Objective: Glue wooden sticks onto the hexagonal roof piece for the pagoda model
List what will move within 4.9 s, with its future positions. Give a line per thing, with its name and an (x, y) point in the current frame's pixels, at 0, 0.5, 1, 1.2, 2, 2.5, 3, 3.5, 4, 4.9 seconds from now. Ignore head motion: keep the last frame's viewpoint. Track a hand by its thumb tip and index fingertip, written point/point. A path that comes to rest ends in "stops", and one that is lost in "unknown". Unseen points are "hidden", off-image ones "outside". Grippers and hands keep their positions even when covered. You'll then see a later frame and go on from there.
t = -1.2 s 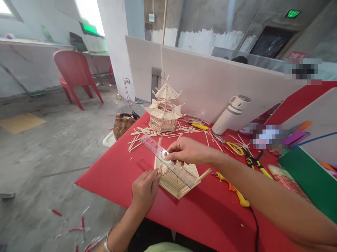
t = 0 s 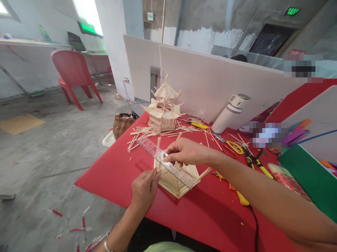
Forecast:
clear plastic ruler: (166, 162) (166, 161) (166, 161) (166, 161) (166, 153) (166, 142) (165, 139) stops
right hand: (165, 161)/(170, 164) (165, 159)/(169, 163) (165, 160)/(168, 163) (165, 160)/(167, 163) (163, 147)/(169, 151) (166, 137)/(169, 140) (165, 136)/(169, 139) (165, 136)/(169, 141) stops

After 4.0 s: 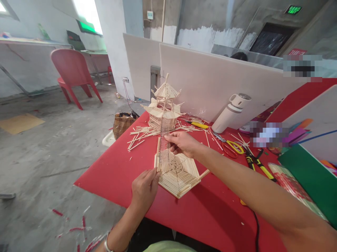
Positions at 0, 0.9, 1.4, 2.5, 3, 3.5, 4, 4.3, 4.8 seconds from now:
clear plastic ruler: (165, 139) (164, 140) (165, 140) (206, 149) stops
yellow hot glue gun: (243, 202) (243, 202) (243, 202) (243, 202) (235, 180) (247, 184) (230, 194) (196, 174) (186, 166)
right hand: (165, 137)/(169, 141) (163, 137)/(168, 141) (164, 137)/(168, 141) (210, 144)/(212, 145) (242, 197)/(241, 189) (246, 197)/(246, 193) (228, 208)/(228, 203) (200, 187)/(200, 175) (188, 177)/(188, 166)

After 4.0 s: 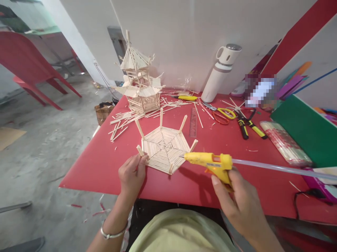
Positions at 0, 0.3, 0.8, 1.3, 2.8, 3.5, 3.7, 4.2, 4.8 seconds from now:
yellow hot glue gun: (215, 164) (177, 152) (167, 146) (166, 147) (163, 148) stops
wooden stick post: (142, 152) (141, 152) (140, 152) (140, 152) (125, 157) (125, 155) (124, 156) (125, 156) (121, 158)
left hand: (144, 158)/(146, 163) (144, 158)/(147, 161) (143, 157)/(146, 164) (144, 157)/(146, 163) (131, 156)/(133, 159) (131, 155)/(133, 159) (131, 156)/(133, 159) (131, 154)/(132, 158) (127, 156)/(130, 159)
right hand: (214, 176)/(215, 171) (185, 163)/(185, 151) (173, 156)/(173, 144) (172, 156)/(171, 145) (170, 158)/(169, 147) (163, 160)/(170, 150) (163, 160)/(171, 152) (165, 155)/(171, 153) (164, 154)/(170, 153)

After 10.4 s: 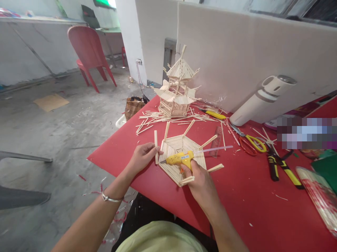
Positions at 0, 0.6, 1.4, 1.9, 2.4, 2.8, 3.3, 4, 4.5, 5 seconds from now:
wooden stick post: (156, 147) (156, 147) (156, 148) (156, 148) (156, 147) (156, 147) (156, 147) (156, 145) (159, 149) (161, 153)
left hand: (160, 148)/(158, 155) (160, 147)/(158, 156) (160, 148)/(157, 156) (159, 148)/(158, 156) (160, 148)/(158, 156) (160, 148)/(160, 155) (160, 147)/(160, 154) (160, 146)/(160, 154) (161, 154)/(162, 157) (163, 159)/(162, 162)

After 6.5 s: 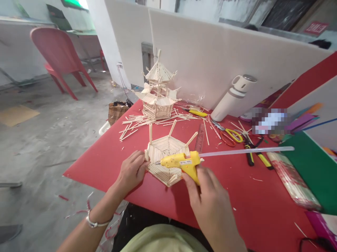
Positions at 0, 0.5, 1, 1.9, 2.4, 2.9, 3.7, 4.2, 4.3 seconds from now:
clear plastic ruler: (201, 139) (201, 139) (201, 139) (205, 134) (160, 129) (152, 129) stops
yellow hot glue gun: (184, 163) (236, 173) (230, 180) stops
right hand: (189, 176)/(192, 168) (240, 178)/(236, 183) (211, 149)/(211, 150) (205, 136)/(206, 142) (158, 136)/(163, 146) (150, 134)/(157, 142) stops

